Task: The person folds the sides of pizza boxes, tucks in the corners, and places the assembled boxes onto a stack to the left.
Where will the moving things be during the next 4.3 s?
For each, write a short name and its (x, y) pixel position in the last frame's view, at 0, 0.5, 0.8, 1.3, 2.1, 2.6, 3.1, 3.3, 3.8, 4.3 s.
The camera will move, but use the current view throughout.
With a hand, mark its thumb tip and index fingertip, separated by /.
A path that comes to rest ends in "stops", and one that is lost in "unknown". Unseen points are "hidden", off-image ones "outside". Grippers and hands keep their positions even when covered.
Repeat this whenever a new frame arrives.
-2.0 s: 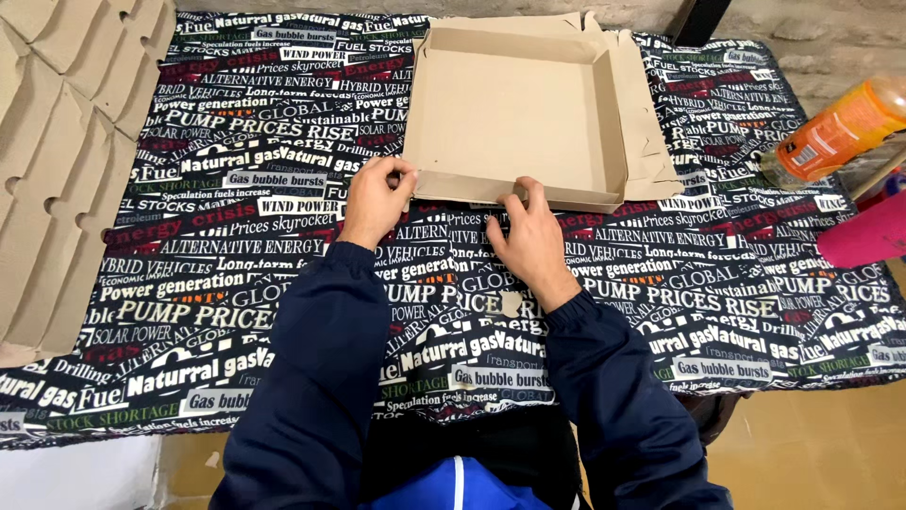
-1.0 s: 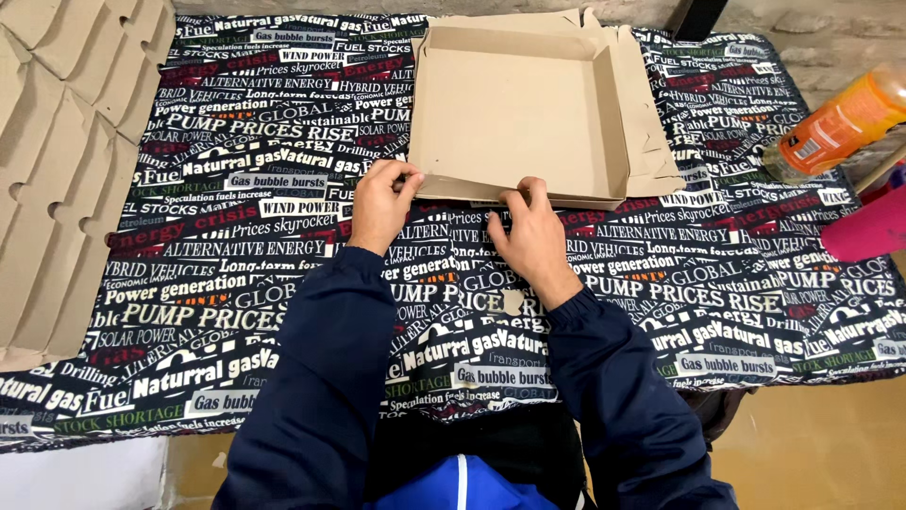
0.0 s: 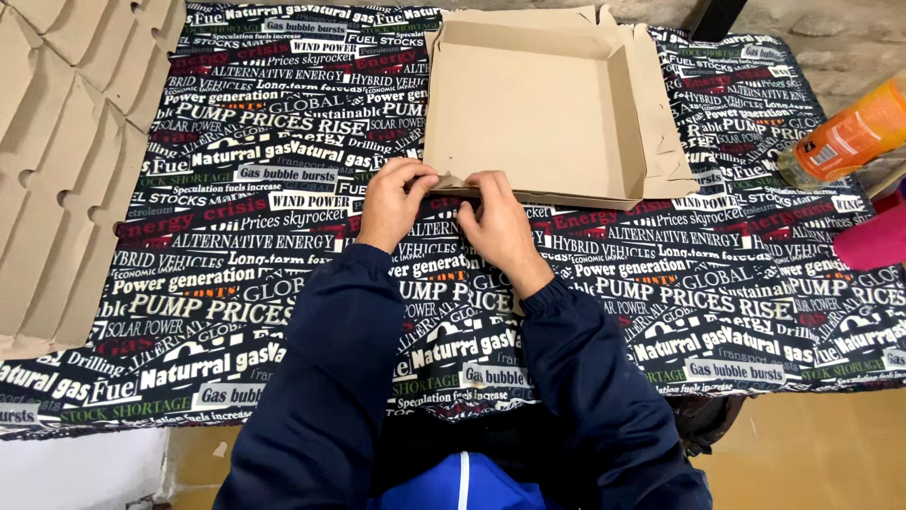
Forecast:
left hand: (436, 176)/(435, 174) (433, 179)/(438, 177) (435, 180)/(442, 178) (444, 184)/(455, 172) (408, 192)/(421, 178) (420, 190)/(424, 186) (435, 187)/(433, 185) (443, 187)/(441, 185) (427, 173)/(425, 171) (439, 183)/(429, 171)
right hand: (466, 205)/(468, 182) (473, 208)/(473, 183) (467, 212)/(465, 192) (465, 213)/(460, 192) (463, 203)/(468, 194) (458, 196)/(467, 195) (462, 197)/(461, 192) (467, 197)/(467, 192) (481, 185)/(484, 176) (488, 181)/(486, 180)

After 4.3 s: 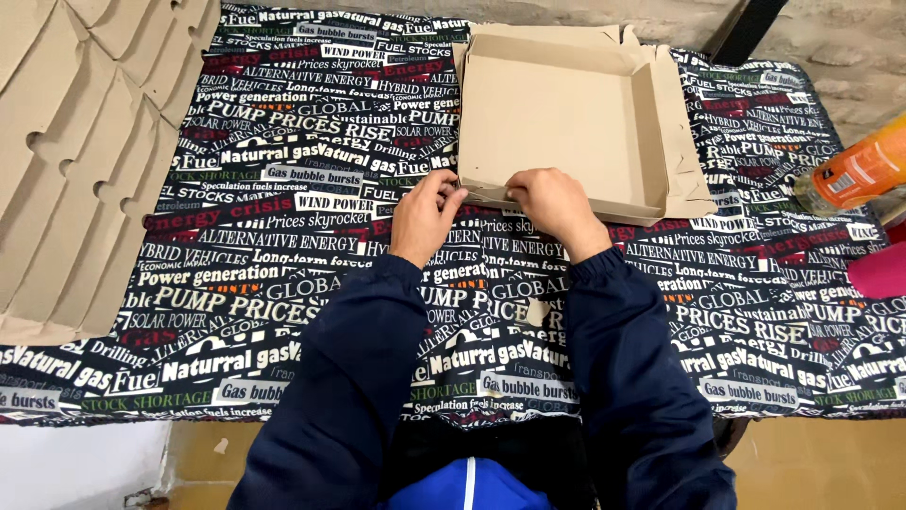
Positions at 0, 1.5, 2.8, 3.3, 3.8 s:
brown cardboard pizza box: (561, 127) (578, 109) (592, 139) (588, 131) (575, 121)
left hand: (465, 192)/(455, 180) (456, 192)/(430, 144) (516, 231)/(501, 169) (485, 192)/(467, 157) (475, 180)/(462, 157)
right hand: (511, 193)/(508, 191) (702, 119)/(693, 123) (663, 225)/(653, 231) (634, 206)/(625, 211) (662, 209)/(685, 209)

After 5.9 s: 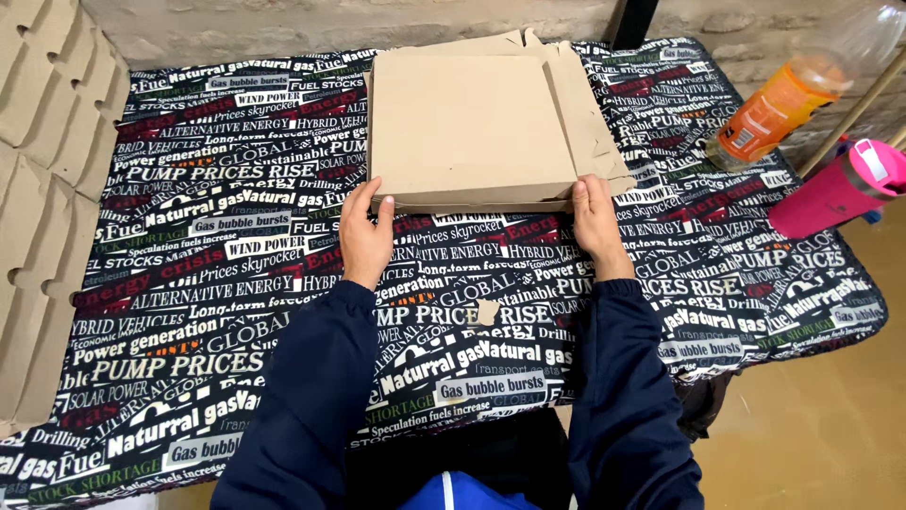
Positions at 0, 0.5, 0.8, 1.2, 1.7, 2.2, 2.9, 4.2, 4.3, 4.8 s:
brown cardboard pizza box: (470, 127) (468, 133) (473, 144) (86, 151) outside outside outside hidden hidden hidden
brown cardboard pizza box: hidden hidden hidden (484, 135) (484, 135) (484, 135) (484, 135) (479, 117) stops
left hand: (389, 201)/(379, 179) (396, 224)/(383, 181) (394, 227)/(372, 209) outside outside outside outside (412, 237)/(393, 201) (417, 225)/(408, 198) (413, 218)/(408, 199)
right hand: (580, 181)/(570, 185) (579, 188)/(577, 167) (653, 199)/(646, 169) (621, 183)/(607, 173) (584, 179)/(574, 179) (563, 184)/(555, 185) (536, 192)/(531, 193) (506, 195)/(514, 181) (504, 190)/(514, 178) (506, 181)/(510, 180)

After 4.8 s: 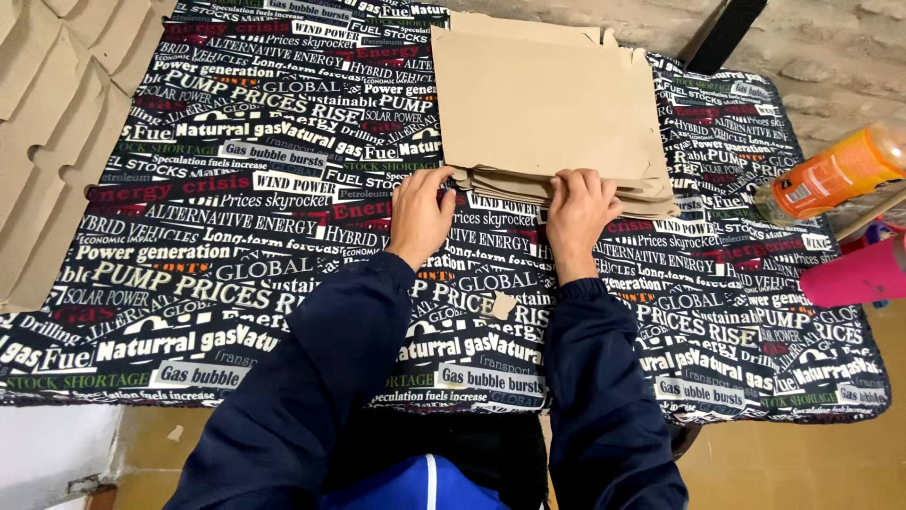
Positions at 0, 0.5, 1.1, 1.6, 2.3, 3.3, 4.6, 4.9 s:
brown cardboard pizza box: (548, 106) (546, 112) (563, 110) (552, 113) (549, 125) (553, 121) stops
left hand: (452, 194)/(451, 173) (448, 194)/(447, 177) (474, 187)/(473, 172) (472, 169)/(462, 175) (408, 156)/(424, 149) (447, 181)/(447, 180) (443, 172)/(449, 161) (438, 173)/(445, 161)
right hand: (554, 179)/(558, 178) (554, 177)/(558, 182) (587, 168)/(588, 170) (536, 188)/(559, 169) (532, 191)/(550, 186) (487, 195)/(495, 195) (508, 203)/(526, 177) (505, 203)/(526, 173)

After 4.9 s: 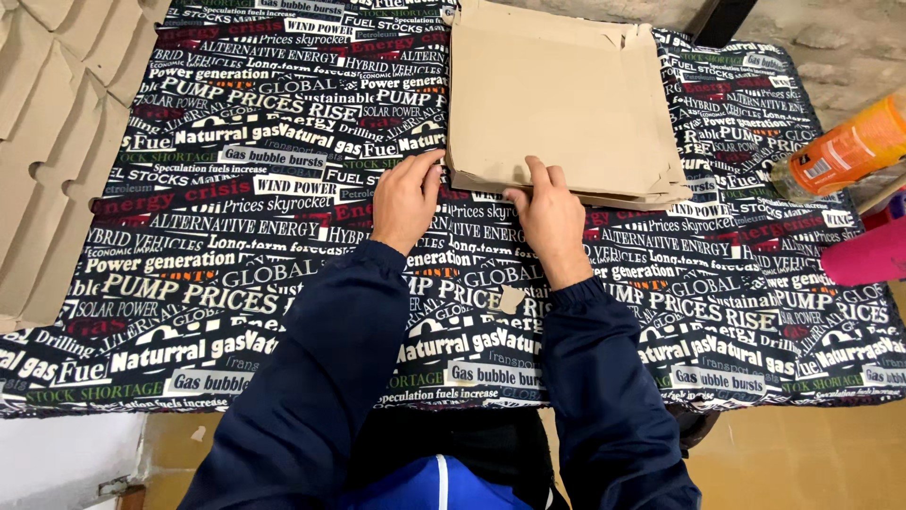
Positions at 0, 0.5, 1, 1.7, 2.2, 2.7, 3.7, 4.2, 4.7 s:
brown cardboard pizza box: (558, 106) (561, 109) (484, 130) (543, 107) (544, 101) (547, 100) (553, 109) (491, 111) (558, 101)
left hand: (437, 166)/(443, 154) (438, 170)/(443, 154) (394, 162)/(394, 129) (405, 163)/(421, 149) (430, 173)/(431, 173) (440, 167)/(438, 168) (410, 146)/(413, 128) (446, 177)/(442, 166) (426, 169)/(434, 153)
right hand: (507, 193)/(528, 162) (509, 198)/(527, 173) (522, 198)/(536, 215) (514, 198)/(530, 176) (506, 198)/(523, 170) (500, 192)/(515, 169) (501, 191)/(516, 183) (575, 169)/(584, 157) (520, 195)/(534, 169)

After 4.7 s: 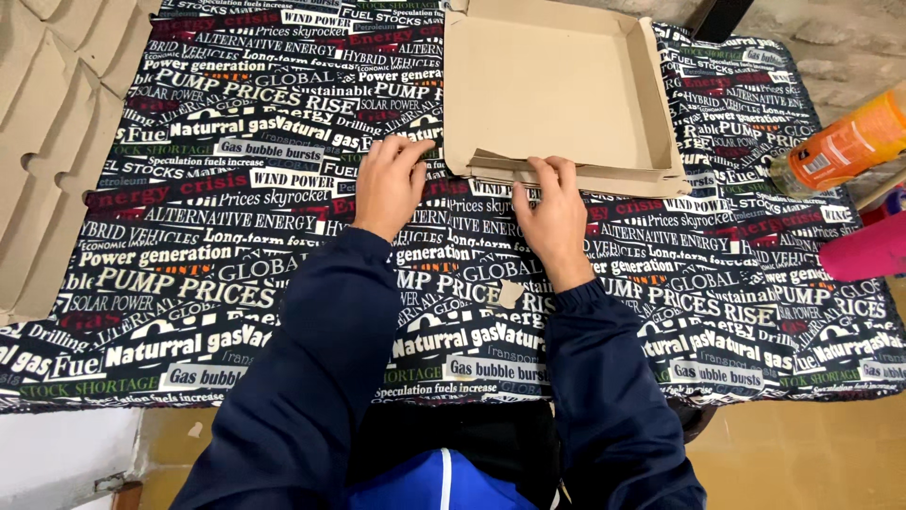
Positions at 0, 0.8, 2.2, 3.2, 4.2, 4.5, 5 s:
brown cardboard pizza box: (555, 93) (558, 91) (505, 107) (526, 112) (538, 112) (544, 116) (548, 114)
left hand: (422, 163)/(430, 146) (470, 151)/(468, 152) (464, 174)/(451, 180) (399, 158)/(397, 153) (436, 156)/(435, 153) (432, 165)/(438, 161) (425, 172)/(442, 169)
right hand: (517, 188)/(531, 162) (507, 191)/(525, 155) (577, 166)/(584, 148) (485, 217)/(503, 181) (513, 185)/(519, 189) (510, 190)/(524, 196) (460, 175)/(435, 153)

